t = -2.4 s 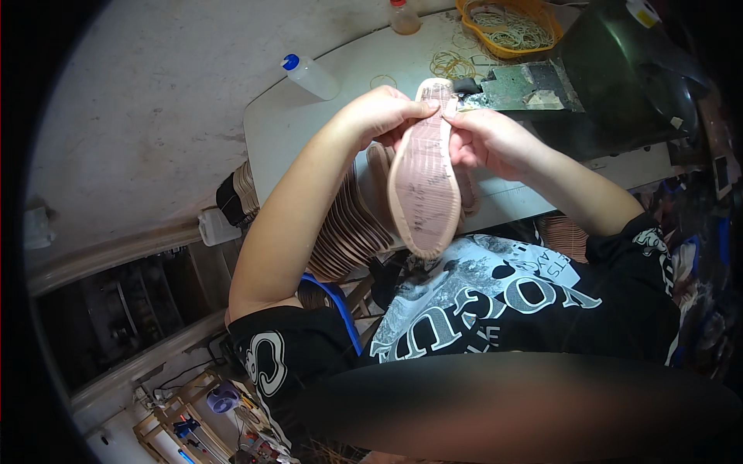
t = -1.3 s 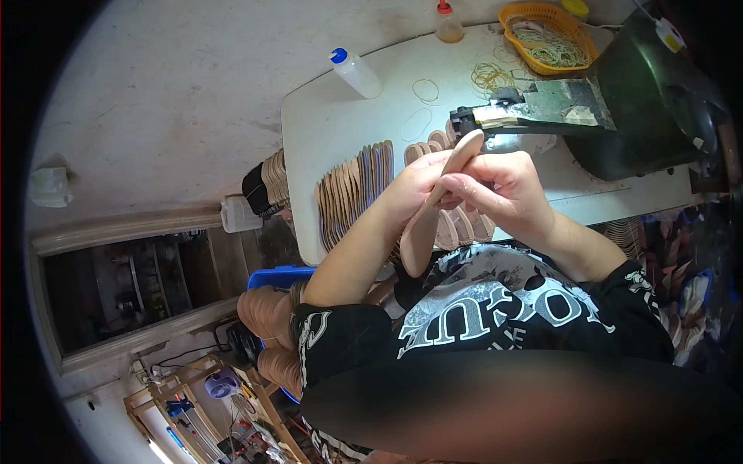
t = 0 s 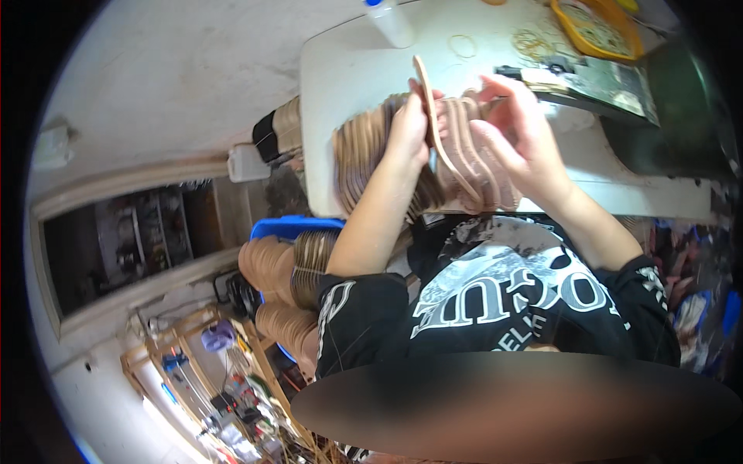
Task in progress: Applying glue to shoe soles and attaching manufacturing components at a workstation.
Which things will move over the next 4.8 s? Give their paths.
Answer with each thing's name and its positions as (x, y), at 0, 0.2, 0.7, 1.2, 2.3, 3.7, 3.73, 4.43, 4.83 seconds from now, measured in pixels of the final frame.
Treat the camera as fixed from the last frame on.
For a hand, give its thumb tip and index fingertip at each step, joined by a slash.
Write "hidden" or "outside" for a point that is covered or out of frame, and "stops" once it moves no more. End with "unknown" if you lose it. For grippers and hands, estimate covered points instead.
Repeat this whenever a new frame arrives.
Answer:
pink insole with beige edging: (439, 133) (466, 131) (495, 142) stops
pink insole with beige edging: hidden hidden hidden hidden hidden (449, 115) (454, 109) (526, 128) (524, 131)
left hand: (420, 85)/(443, 96) (435, 102)/(420, 90) (541, 173)/(525, 108) (527, 153)/(477, 83) (351, 26)/(366, 31) (441, 147)/(436, 142) (433, 143)/(430, 131) (524, 118)/(530, 108) (521, 124)/(530, 110)
right hand: (480, 126)/(484, 79) (473, 130)/(467, 101) (466, 106)/(460, 68) (470, 91)/(466, 36) (372, 90)/(410, 1) (460, 166)/(451, 129) (460, 168)/(451, 125) (529, 135)/(503, 115) (534, 143)/(514, 139)

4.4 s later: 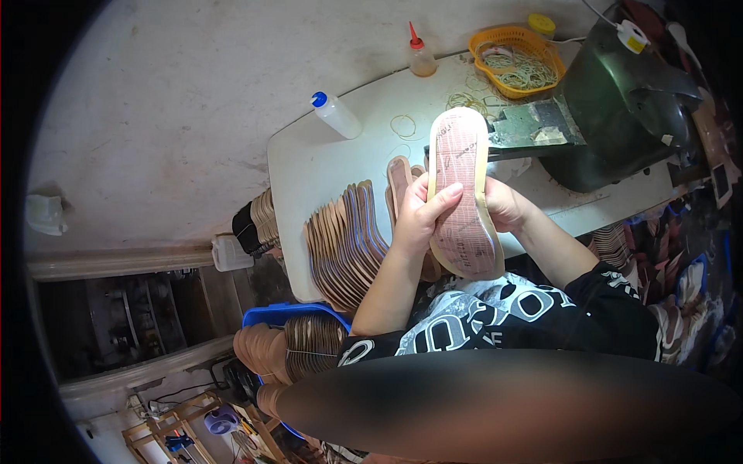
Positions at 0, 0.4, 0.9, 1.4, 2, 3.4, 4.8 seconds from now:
pink insole with beige edging: (461, 195) (458, 198) (445, 185) (457, 164) (451, 159) (436, 152) (445, 197)
left hand: (455, 188)/(460, 176) (452, 194)/(460, 178) (451, 161)/(442, 147) (443, 116)/(434, 123) (442, 99)/(413, 81) (437, 141)/(429, 140) (448, 158)/(442, 175)
right hand: (464, 200)/(442, 186) (467, 207)/(452, 207) (454, 194)/(459, 207) (483, 189)/(473, 175) (461, 184)/(448, 188) (469, 155)/(445, 158) (466, 152)/(453, 160)

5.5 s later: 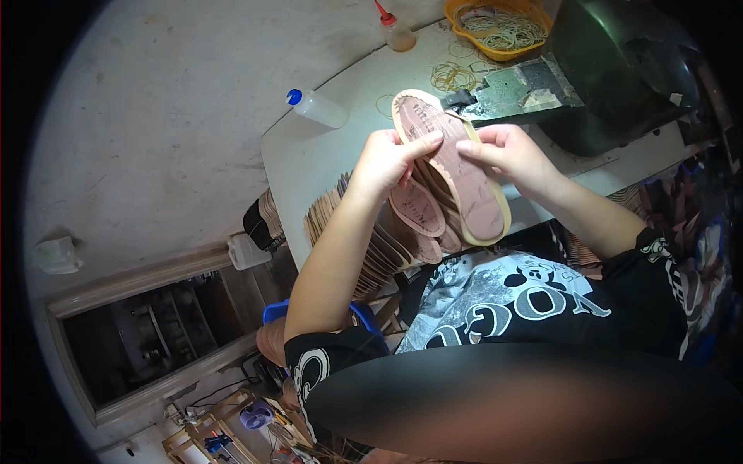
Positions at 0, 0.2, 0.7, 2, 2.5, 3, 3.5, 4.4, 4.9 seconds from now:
pink insole with beige edging: (453, 165) (450, 154) (438, 126) (403, 178) (467, 170) (436, 154) (418, 199) (424, 192) (419, 184)
left hand: (442, 140)/(425, 157) (437, 130)/(424, 147) (412, 86)/(388, 110) (435, 132)/(418, 151) (439, 116)/(422, 148) (401, 96)/(397, 125) (410, 198)/(397, 164) (437, 202)/(420, 183) (434, 198)/(411, 180)
right hand: (462, 153)/(462, 161) (478, 231)/(477, 232) (451, 168)/(442, 184) (445, 122)/(433, 146) (479, 189)/(470, 193) (454, 164)/(439, 168) (462, 166)/(465, 180) (438, 178)/(440, 179) (433, 178)/(431, 175)

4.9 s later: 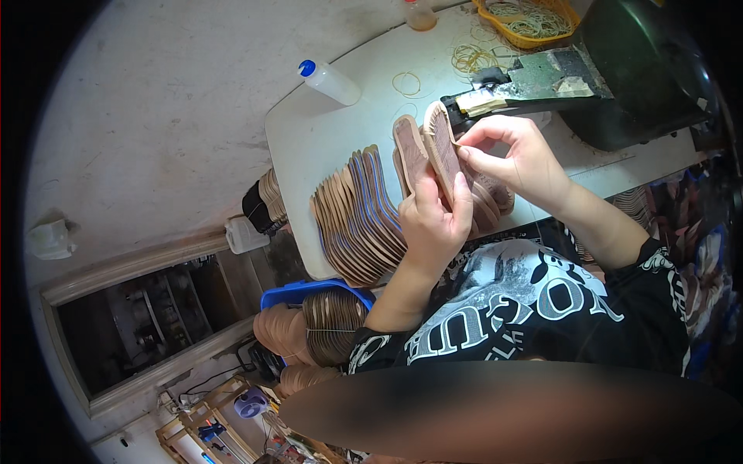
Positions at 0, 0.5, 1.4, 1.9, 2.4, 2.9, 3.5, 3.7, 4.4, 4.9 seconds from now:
pink insole with beige edging: (446, 162) (444, 171) (482, 154) (452, 134) (443, 166) (458, 179) stops
pink insole with beige edging: hidden hidden hidden hidden hidden (413, 178) (461, 176) (451, 155) (471, 116) (457, 116)
left hand: (461, 179)/(437, 158) (453, 177)/(436, 161) (454, 110)/(457, 134) (421, 86)/(419, 111) (403, 215)/(394, 218) (419, 199)/(355, 179) (465, 169)/(467, 157) (472, 161)/(458, 145) (460, 76)/(443, 77) (436, 52)/(430, 73)
right hand: (463, 155)/(460, 153) (474, 162)/(477, 155) (506, 203)/(490, 211) (479, 170)/(469, 189) (457, 223)/(473, 213) (440, 208)/(429, 199) (489, 215)/(481, 221) (482, 192)/(486, 205) (507, 152)/(493, 150) (484, 147)/(467, 160)

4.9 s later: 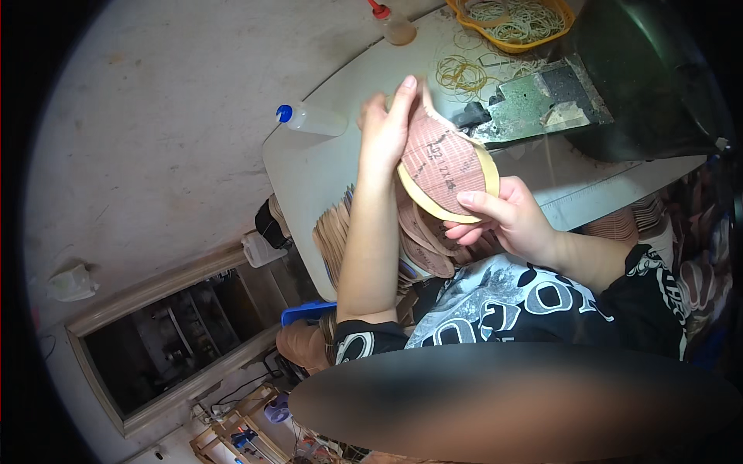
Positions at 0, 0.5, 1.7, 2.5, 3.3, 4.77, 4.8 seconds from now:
pink insole with beige edging: (439, 154) (424, 148) (444, 204) (462, 176) (448, 139) (485, 200) (486, 200)
left hand: (411, 81)/(411, 98) (431, 141)/(414, 123) (442, 144)/(429, 170) (442, 143)/(427, 166) (437, 136)/(433, 102) (455, 144)/(437, 181) (456, 143)/(436, 181)
right hand: (466, 193)/(449, 205) (455, 160)/(434, 169) (465, 162)/(452, 165) (486, 245)/(481, 239) (453, 155)/(445, 166) (484, 174)/(477, 189) (488, 188)/(484, 203)

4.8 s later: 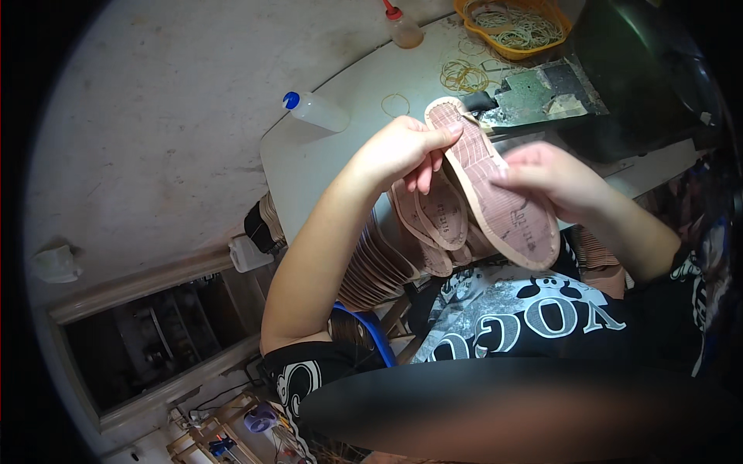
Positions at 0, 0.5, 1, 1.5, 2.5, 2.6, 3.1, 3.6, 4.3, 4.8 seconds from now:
pink insole with beige edging: (491, 186) (457, 152) (426, 211) (448, 252) (409, 249) (409, 250) (390, 249) (395, 254) (454, 222) (413, 137)
left hand: (462, 130)/(440, 167) (428, 85)/(415, 119) (410, 225)/(399, 220) (483, 290)/(445, 194) (480, 280)/(466, 227) (480, 279)/(463, 224) (462, 254)/(443, 209) (470, 272)/(445, 218) (450, 224)/(442, 160) (434, 115)/(421, 121)
right hand: (494, 172)/(488, 189) (477, 141)/(461, 154) (481, 193)/(451, 183) (481, 236)/(466, 177) (482, 269)/(442, 217) (476, 267)/(442, 220) (460, 254)/(433, 207) (474, 257)/(436, 217) (480, 224)/(464, 199) (462, 150)/(445, 173)

